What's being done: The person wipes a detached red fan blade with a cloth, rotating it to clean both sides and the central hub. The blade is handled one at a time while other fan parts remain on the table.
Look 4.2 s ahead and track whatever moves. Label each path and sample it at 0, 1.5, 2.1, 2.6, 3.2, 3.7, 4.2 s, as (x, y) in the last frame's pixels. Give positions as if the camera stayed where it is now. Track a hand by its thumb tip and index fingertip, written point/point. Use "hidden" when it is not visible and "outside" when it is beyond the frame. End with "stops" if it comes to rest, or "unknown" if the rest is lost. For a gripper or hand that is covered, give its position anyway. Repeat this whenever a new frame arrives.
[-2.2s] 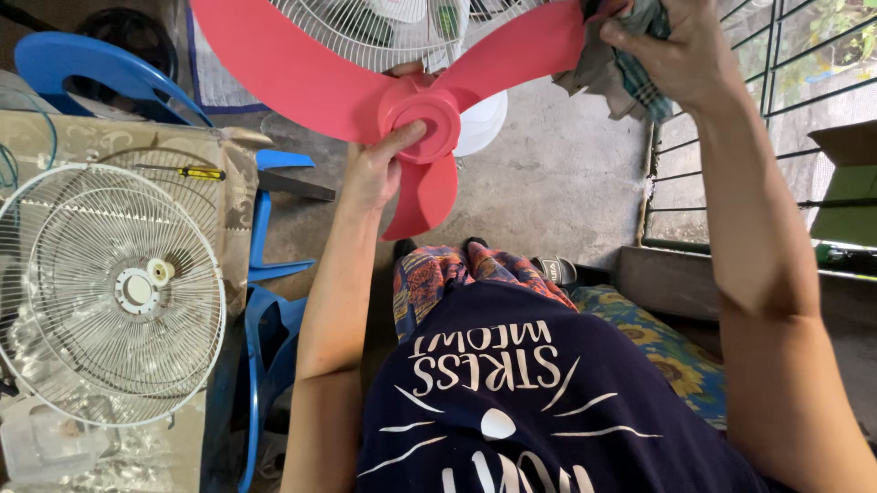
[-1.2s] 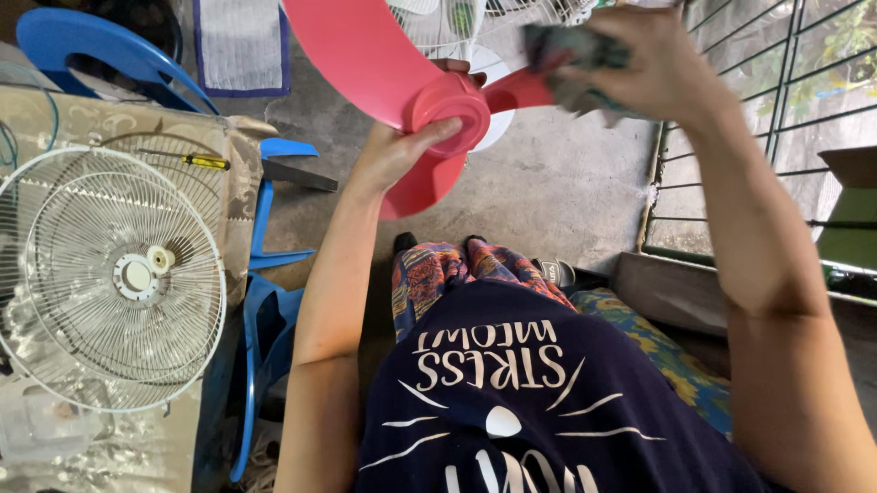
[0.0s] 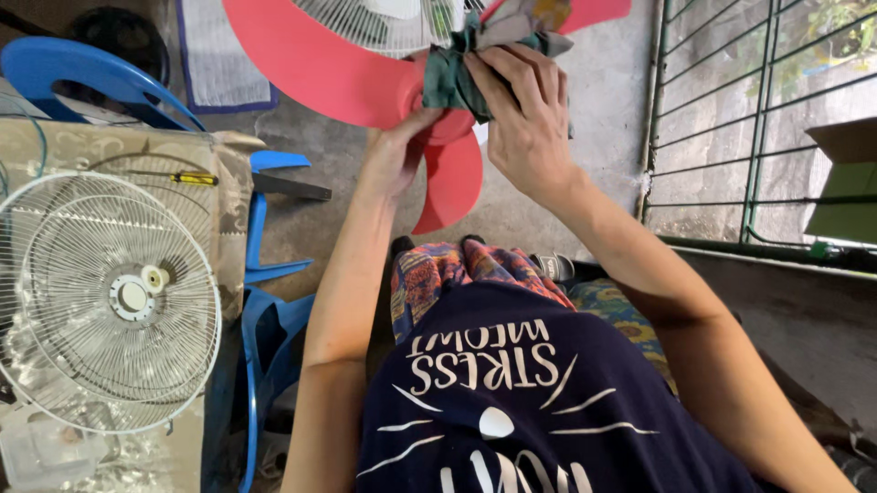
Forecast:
red three-blade fan propeller: (436, 99) (416, 92) (413, 83) (425, 100) (441, 87) (455, 101) (414, 107)
green plaid cloth rag: (480, 63) (439, 81) (521, 60) (524, 18) (552, 71) (560, 38) (616, 46)
left hand: (432, 108)/(427, 74) (434, 115)/(424, 85) (405, 93)/(394, 55) (415, 108)/(404, 64) (423, 83)/(428, 55) (447, 110)/(439, 71) (405, 115)/(396, 77)
right hand: (501, 112)/(477, 64) (497, 93)/(473, 64) (546, 77)/(539, 21) (540, 51)/outside (590, 26)/(578, 15) outside outside/(599, 1)

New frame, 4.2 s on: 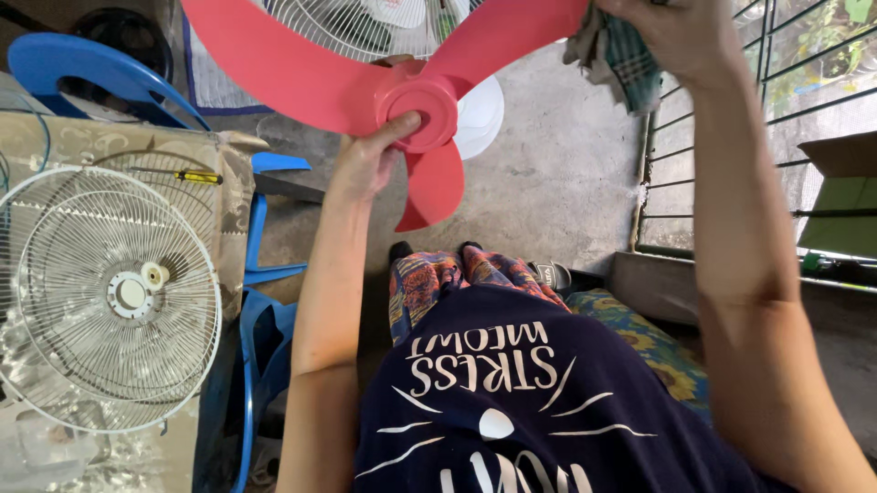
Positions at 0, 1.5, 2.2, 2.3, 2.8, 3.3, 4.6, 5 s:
red three-blade fan propeller: (418, 112) (438, 103) (472, 104) (474, 104) (460, 92) (369, 74) (466, 69) (436, 69)
green plaid cloth rag: (617, 58) (606, 55) (585, 33) (596, 29) (554, 44) (438, 84) (519, 31) (522, 85)
left hand: (409, 120)/(400, 83) (430, 94)/(424, 62) (464, 108)/(452, 73) (467, 106)/(455, 72) (457, 95)/(440, 55) (379, 70)/(431, 37) (429, 60)/(453, 38) (389, 51)/(415, 28)
right hand: (603, 5)/(601, 13) outside outside outside outside (457, 141)/(441, 101) (534, 81)/(526, 39) (547, 117)/(519, 62)

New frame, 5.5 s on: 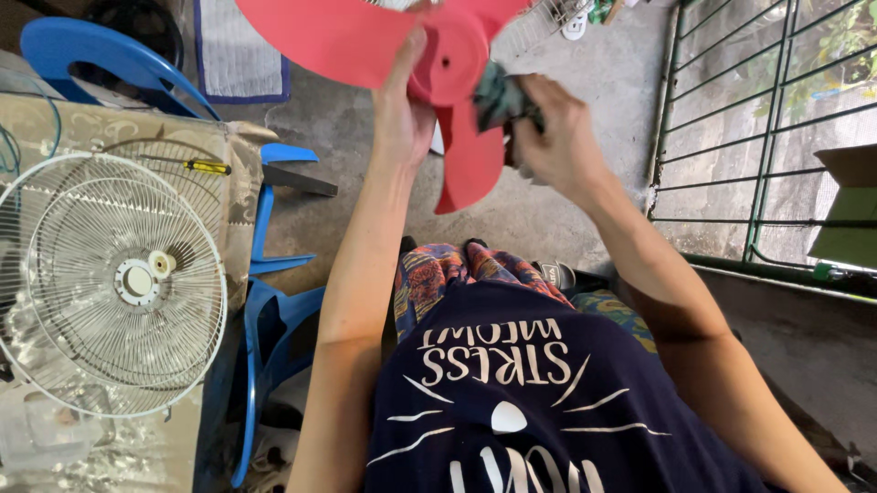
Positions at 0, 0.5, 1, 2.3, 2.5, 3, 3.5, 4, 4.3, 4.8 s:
red three-blade fan propeller: (447, 58) (441, 38) (457, 44) (434, 26) (403, 26) (449, 25) (431, 75) (469, 100) (469, 99) (450, 95)
green plaid cloth rag: (504, 101) (500, 131) (525, 117) (502, 108) (482, 155) (620, 74) (727, 17) (588, 14) (562, 19) (657, 15)
left hand: (414, 45)/(422, 16) (409, 27)/(409, 5) (432, 38)/(425, 16) (392, 6)/(379, 7) (349, 1)/(355, 5) (391, 74)/(369, 55) (435, 81)/(417, 46) (470, 127)/(466, 90) (471, 123)/(464, 86) (451, 108)/(439, 72)
right hand: (541, 115)/(528, 71) (495, 156)/(469, 111) (498, 142)/(484, 104) (481, 106)/(485, 78) (469, 139)/(470, 120) (616, 44)/(620, 32) (691, 12)/outside (605, 54)/outside (588, 56)/outside (664, 18)/outside

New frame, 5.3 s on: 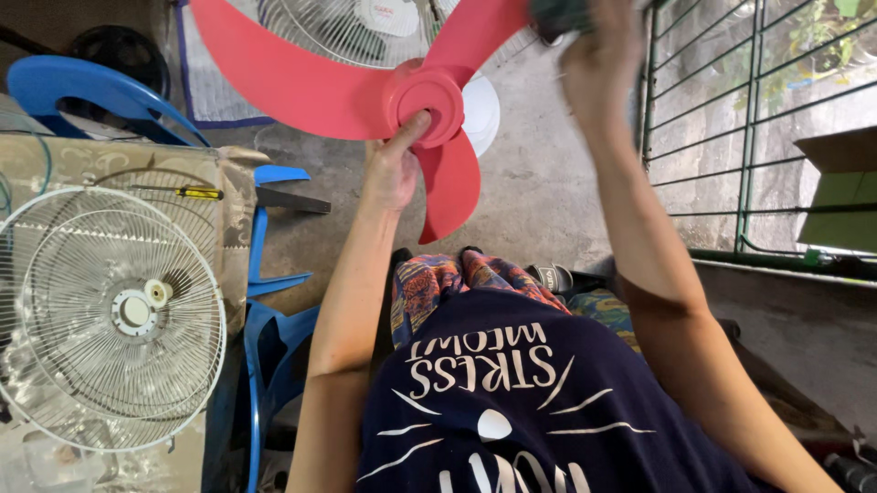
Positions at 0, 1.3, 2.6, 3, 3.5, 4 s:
red three-blade fan propeller: (426, 107) (441, 76) (400, 57) (424, 69) (404, 47) (388, 44)
green plaid cloth rag: (559, 16) (492, 54) (442, 61) (451, 57) (433, 71) (445, 144)
left hand: (423, 118)/(409, 80) (409, 71)/(427, 50) (371, 50)/(423, 32) (399, 35)/(436, 39) (390, 39)/(424, 30) (338, 23)/(352, 25)
right hand: (587, 42)/outside (491, 69)/(503, 35) (466, 100)/(440, 51) (481, 94)/(445, 51) (467, 112)/(433, 74) (459, 167)/(423, 145)

